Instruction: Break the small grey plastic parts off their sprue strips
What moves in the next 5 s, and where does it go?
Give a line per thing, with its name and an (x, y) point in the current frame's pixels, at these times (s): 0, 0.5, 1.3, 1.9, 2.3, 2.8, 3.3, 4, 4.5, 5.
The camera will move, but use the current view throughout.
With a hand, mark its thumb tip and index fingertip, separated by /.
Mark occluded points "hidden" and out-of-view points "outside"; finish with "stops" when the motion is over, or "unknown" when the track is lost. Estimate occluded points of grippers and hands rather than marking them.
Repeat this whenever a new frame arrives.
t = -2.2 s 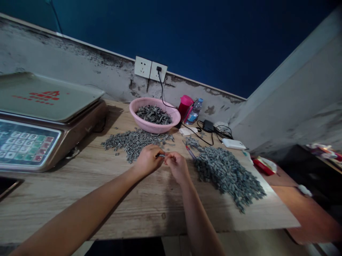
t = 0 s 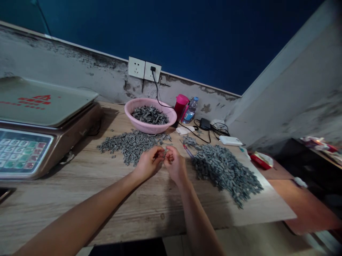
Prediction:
right hand: (166, 159)/(165, 147) (166, 159)/(165, 148) (163, 158)/(165, 146) (163, 158)/(165, 148) (165, 159)/(167, 150) (166, 159)/(167, 150) (167, 154)/(168, 151) (164, 157)/(165, 158) (164, 158)/(166, 158) (165, 156)/(166, 154)

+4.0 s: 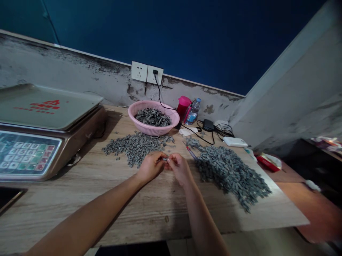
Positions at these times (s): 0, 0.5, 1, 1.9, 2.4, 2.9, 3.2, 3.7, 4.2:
small grey plastic part: (165, 160) (165, 160) (165, 157) (172, 160) (195, 149) hidden hidden hidden hidden
small grey plastic part: hidden hidden hidden hidden hidden (181, 145) (173, 154) (174, 154) (171, 155)
left hand: (164, 160)/(167, 160) (165, 161)/(167, 160) (164, 158)/(165, 156) (166, 160)/(167, 158) (164, 158)/(165, 159) (160, 155)/(161, 154) (159, 156)/(159, 151) (165, 154)/(166, 155) (171, 160)/(169, 158)
right hand: (167, 159)/(168, 160) (167, 159)/(169, 160) (169, 157)/(169, 156) (178, 159)/(178, 158) (199, 151)/(197, 149) (185, 148)/(182, 148) (174, 154)/(175, 153) (175, 155)/(175, 153) (172, 156)/(172, 156)

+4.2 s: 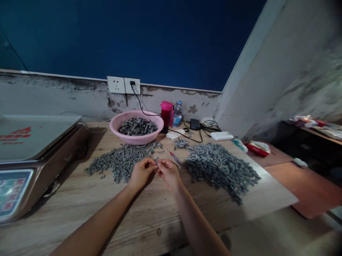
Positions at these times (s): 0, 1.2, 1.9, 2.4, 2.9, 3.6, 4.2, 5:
left hand: (158, 167)/(156, 166) (153, 169)/(157, 156) (157, 174)/(164, 162) (155, 171)/(163, 160) (155, 166)/(157, 161) (155, 164)/(157, 163) (155, 164)/(157, 161) (160, 169)/(160, 166)
right hand: (158, 163)/(158, 163) (158, 169)/(158, 171) (158, 171)/(158, 174) (155, 170)/(157, 168) (158, 164)/(162, 162) (157, 165)/(160, 165) (160, 162)/(159, 158) (160, 167)/(163, 166)

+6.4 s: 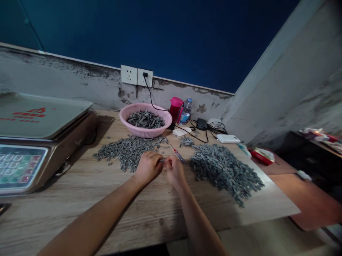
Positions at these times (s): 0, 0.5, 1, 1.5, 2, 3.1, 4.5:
left hand: (162, 161)/(164, 161) (163, 156)/(161, 155) (167, 161)/(162, 158) (164, 160)/(161, 153) (164, 161)/(162, 156) (163, 158)/(161, 155) (165, 162)/(167, 160)
right hand: (165, 160)/(165, 162) (170, 155)/(167, 155) (168, 158)/(167, 156) (168, 159)/(165, 155) (168, 161)/(165, 151) (163, 161)/(166, 151) (168, 160)/(170, 152)

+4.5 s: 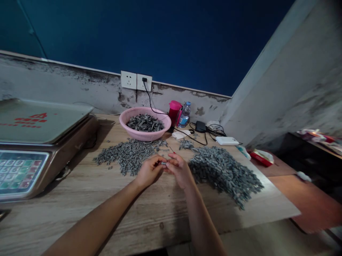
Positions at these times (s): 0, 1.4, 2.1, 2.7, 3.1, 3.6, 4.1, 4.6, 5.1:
small grey plastic part: (164, 164) (180, 149) hidden hidden hidden hidden hidden hidden hidden
small grey plastic part: hidden hidden (167, 162) (173, 171) (156, 169) (149, 163) stops
left hand: (164, 165)/(167, 163) (163, 166)/(164, 167) (166, 166)/(169, 161) (170, 175)/(171, 173) (137, 165)/(140, 164) (148, 159)/(146, 158) (148, 160)/(146, 162) stops
right hand: (168, 163)/(169, 155) (182, 150)/(179, 148) (169, 161)/(169, 164) (177, 166)/(178, 166) (159, 163)/(162, 163) (150, 157)/(150, 156) (149, 160)/(149, 158) (149, 161)/(149, 160) (151, 160)/(151, 158)

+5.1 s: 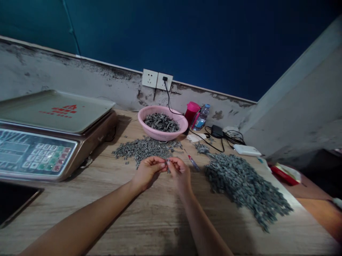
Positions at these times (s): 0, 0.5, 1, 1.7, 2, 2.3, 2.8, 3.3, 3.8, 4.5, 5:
left hand: (166, 164)/(163, 162) (166, 165)/(164, 161) (166, 167)/(164, 154) (166, 164)/(165, 161) (168, 169)/(168, 165) (169, 171)/(169, 168) (169, 171)/(168, 167) (170, 171)/(168, 166) (169, 172)/(168, 168) (165, 166)/(164, 165) (161, 158)/(159, 157)
right hand: (169, 162)/(168, 160) (167, 166)/(169, 161) (166, 166)/(166, 161) (172, 165)/(171, 159) (171, 168)/(171, 168) (170, 170)/(173, 168) (171, 167)/(171, 164) (172, 168)/(172, 169) (169, 168)/(171, 166) (167, 165)/(166, 163) (170, 163)/(169, 162)

